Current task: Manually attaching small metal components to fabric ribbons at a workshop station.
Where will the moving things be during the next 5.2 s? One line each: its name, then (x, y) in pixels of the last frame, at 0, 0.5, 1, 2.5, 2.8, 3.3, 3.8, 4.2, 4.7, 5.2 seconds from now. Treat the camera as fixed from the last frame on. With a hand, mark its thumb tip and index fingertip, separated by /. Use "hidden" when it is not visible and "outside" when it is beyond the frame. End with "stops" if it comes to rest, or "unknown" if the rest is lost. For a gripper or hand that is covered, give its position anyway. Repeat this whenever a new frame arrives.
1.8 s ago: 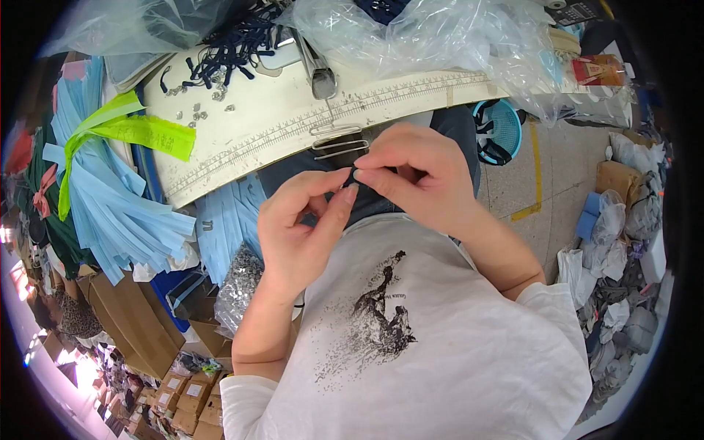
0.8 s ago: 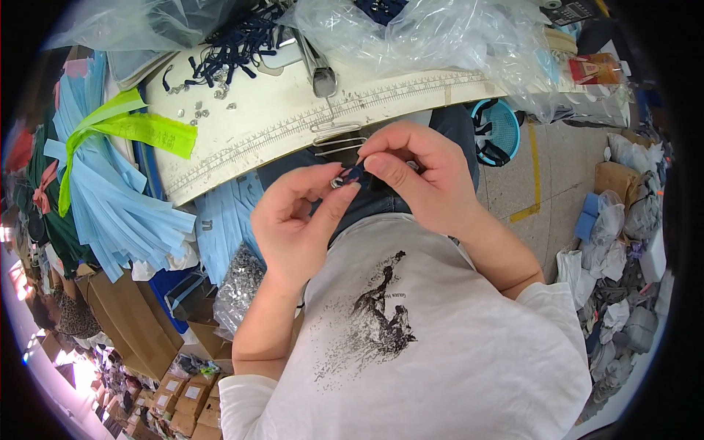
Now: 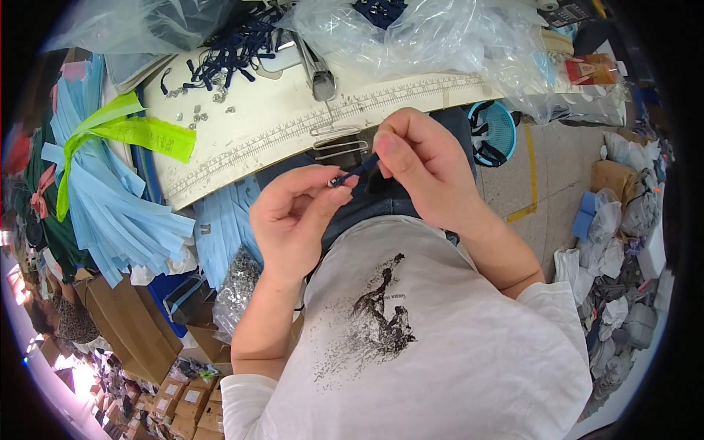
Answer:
navy fabric ribbon: (359, 169) (363, 66) hidden hidden hidden hidden hidden hidden hidden hidden
small silver metal bead: (333, 181) (343, 80) hidden hidden hidden hidden hidden hidden hidden hidden
navy fabric ribbon: hidden hidden hidden hidden (231, 73) (338, 159) (355, 170) stops
small silver metal bead: hidden hidden hidden hidden hidden (384, 160) (386, 160) (382, 165) (372, 175) (364, 176)
left hand: (338, 191)/(330, 172) (319, 173)/(312, 141) (231, 124)/(220, 111) (232, 78)/(220, 76) (240, 86)/(234, 73) (330, 168)/(339, 159) (348, 184)/(343, 159) (355, 190)/(352, 170) (350, 188)/(348, 172) (350, 188)/(343, 175)
right hand: (380, 141)/(378, 152) (388, 53)/(387, 53) (362, 105)/(346, 94) (383, 146)/(364, 153) (397, 133)/(375, 141) (400, 153)/(375, 147) (394, 165)/(374, 148) (390, 170)/(370, 153) (383, 183)/(363, 162) (377, 183)/(370, 168)

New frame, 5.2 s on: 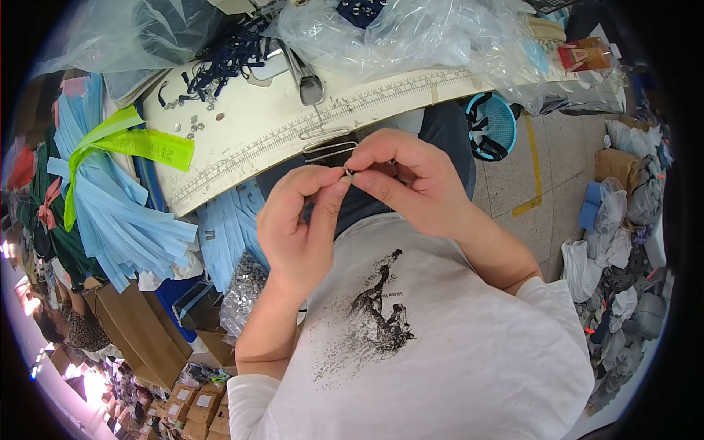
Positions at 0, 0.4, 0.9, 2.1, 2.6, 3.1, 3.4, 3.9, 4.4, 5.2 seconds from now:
navy fabric ribbon: (348, 173) (351, 179) hidden (343, 189) (356, 171) (345, 174) (349, 169) (343, 174) hidden hidden
small silver metal bead: (352, 176) (358, 173) (352, 176) (333, 195) (335, 187) (336, 178) (333, 181) (328, 208) hidden hidden
left hand: (341, 188)/(333, 176) (353, 191)/(347, 167) (343, 189)/(344, 169) (344, 203)/(337, 186) (343, 190)/(341, 172) (348, 188)/(335, 161) (343, 190)/(333, 169) (337, 216)/(325, 197) (267, 161)/(258, 149) (318, 142)/(318, 133)
right hand: (366, 181)/(358, 168) (370, 176)/(361, 161) (364, 180)/(357, 168) (367, 188)/(363, 183) (373, 172)/(375, 153) (361, 173)/(360, 162) (369, 159)/(366, 155) (365, 143)/(354, 151) outside (326, 118)/(309, 148)

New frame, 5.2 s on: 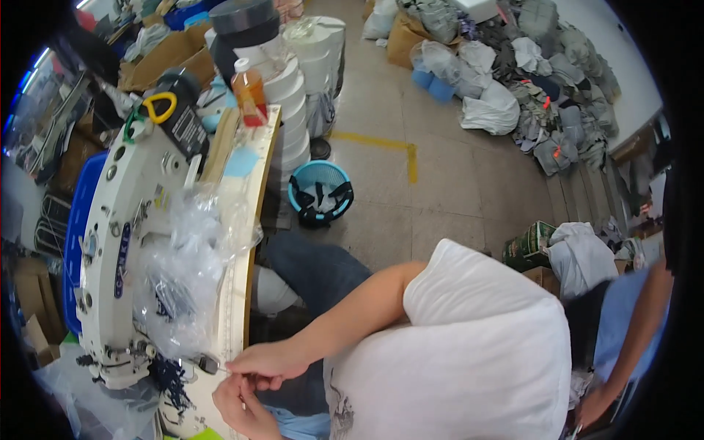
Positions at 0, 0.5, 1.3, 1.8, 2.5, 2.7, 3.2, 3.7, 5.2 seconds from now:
navy fabric ribbon: hidden hidden hidden (211, 390) (244, 392) (246, 393) (256, 391) (259, 385) hidden
small silver metal bead: hidden hidden hidden hidden (248, 374) (248, 378) (252, 390) (255, 388) (257, 343)
left hand: (233, 383)/(230, 378) (182, 370)/(176, 368) (164, 382)/(157, 386) (222, 392)/(227, 385) (251, 401)/(243, 391) (250, 402)/(245, 395) (260, 400)/(256, 396) (266, 393)/(263, 393) (266, 377)/(259, 382)
right hand: (227, 365)/(240, 382) (262, 339)/(264, 346) (230, 313)/(230, 323) (230, 326)/(230, 331) (241, 365)/(247, 373) (240, 369)/(245, 379) (251, 386)/(249, 387) (256, 384)/(251, 385) (257, 343)/(250, 340)

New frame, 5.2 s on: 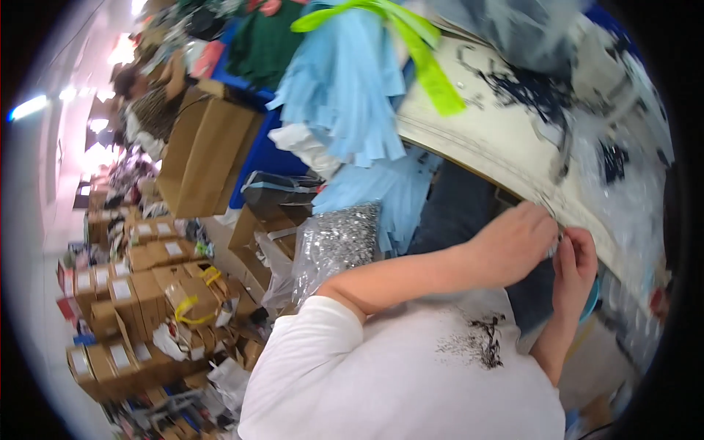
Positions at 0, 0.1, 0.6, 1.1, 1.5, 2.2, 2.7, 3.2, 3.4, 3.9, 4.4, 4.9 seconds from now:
navy fabric ribbon: hidden (553, 227) (547, 227) (541, 228) (546, 241) (556, 232) (552, 227) (533, 223) (537, 229) (544, 228) (549, 228) (551, 223)
small silver metal bead: (560, 236) (556, 227) hidden hidden hidden hidden hidden hidden (528, 227) (527, 225) (537, 233) (532, 209)
left hand: (543, 245)/(545, 237) (542, 237)/(543, 230) (543, 226)/(543, 218) (540, 239)/(542, 226) (544, 260)/(546, 249) (546, 240)/(547, 234) (544, 233)/(545, 229) (522, 225)/(530, 218) (528, 235)/(537, 221) (525, 235)/(537, 219) (528, 235)/(542, 225) (526, 214)/(539, 200)
right hand: (562, 239)/(563, 229) (560, 233)/(560, 224) (555, 224)/(555, 214) (564, 224)/(569, 207) (562, 227)/(562, 219) (562, 236)/(566, 227) (558, 234)/(565, 227) (539, 233)/(546, 219) (547, 240)/(549, 230) (561, 232)/(557, 229) (564, 225)/(555, 224) (574, 232)/(570, 226)

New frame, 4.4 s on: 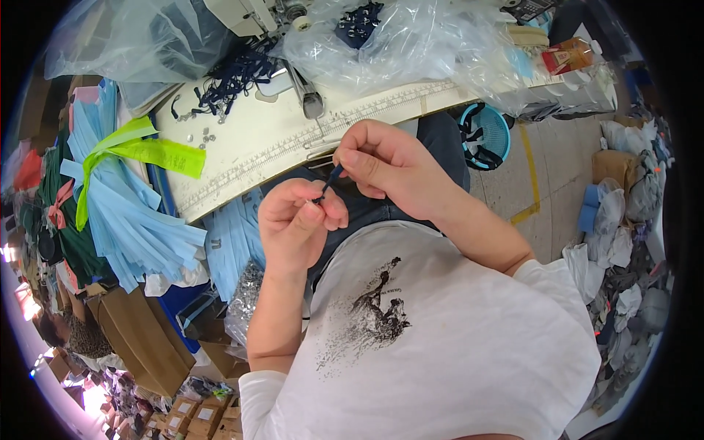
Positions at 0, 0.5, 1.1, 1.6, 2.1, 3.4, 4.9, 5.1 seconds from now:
navy fabric ribbon: (331, 179) (330, 172) (318, 184) (323, 176) (318, 36) hidden hidden hidden
small silver metal bead: (318, 200) (306, 178) (295, 205) (314, 204) hidden hidden hidden hidden
left hand: (309, 214)/(316, 189) (307, 188)/(304, 164) (293, 216)/(296, 189) (306, 207)/(311, 191) outside/(388, 433) (129, 356)/(113, 339) (317, 194)/(310, 170) (314, 193)/(308, 175)
right hand: (347, 156)/(342, 162) (353, 156)/(349, 154) (342, 154)/(341, 158) (341, 151)/(340, 149) (333, 40)/(331, 26) (263, 87)/(264, 79) (366, 157)/(349, 160) (366, 152)/(351, 161)

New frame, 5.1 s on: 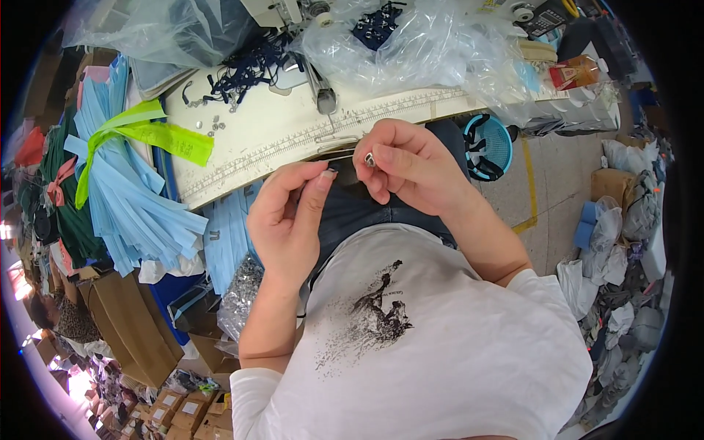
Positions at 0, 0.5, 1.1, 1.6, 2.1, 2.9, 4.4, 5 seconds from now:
navy fabric ribbon: (331, 170) (332, 175) (337, 180) (330, 167) (339, 168) (323, 196) (335, 165) (333, 162)
small silver metal bead: (370, 159) (348, 167) (340, 174) (336, 170) hidden hidden (327, 171) (325, 185)
left hand: (324, 184)/(319, 165) (322, 190)/(317, 175) (321, 188)/(321, 177) (327, 182)/(321, 163) (332, 181)/(326, 172) (336, 195)/(326, 179) (331, 181)/(320, 160) (332, 195)/(323, 175)
right hand: (379, 146)/(363, 154) (361, 159)/(343, 156) (353, 173)/(334, 163) (352, 170)/(338, 158) (351, 158)/(338, 161) (348, 202)/(344, 196) (352, 164)/(347, 156) (343, 136)/(339, 140)

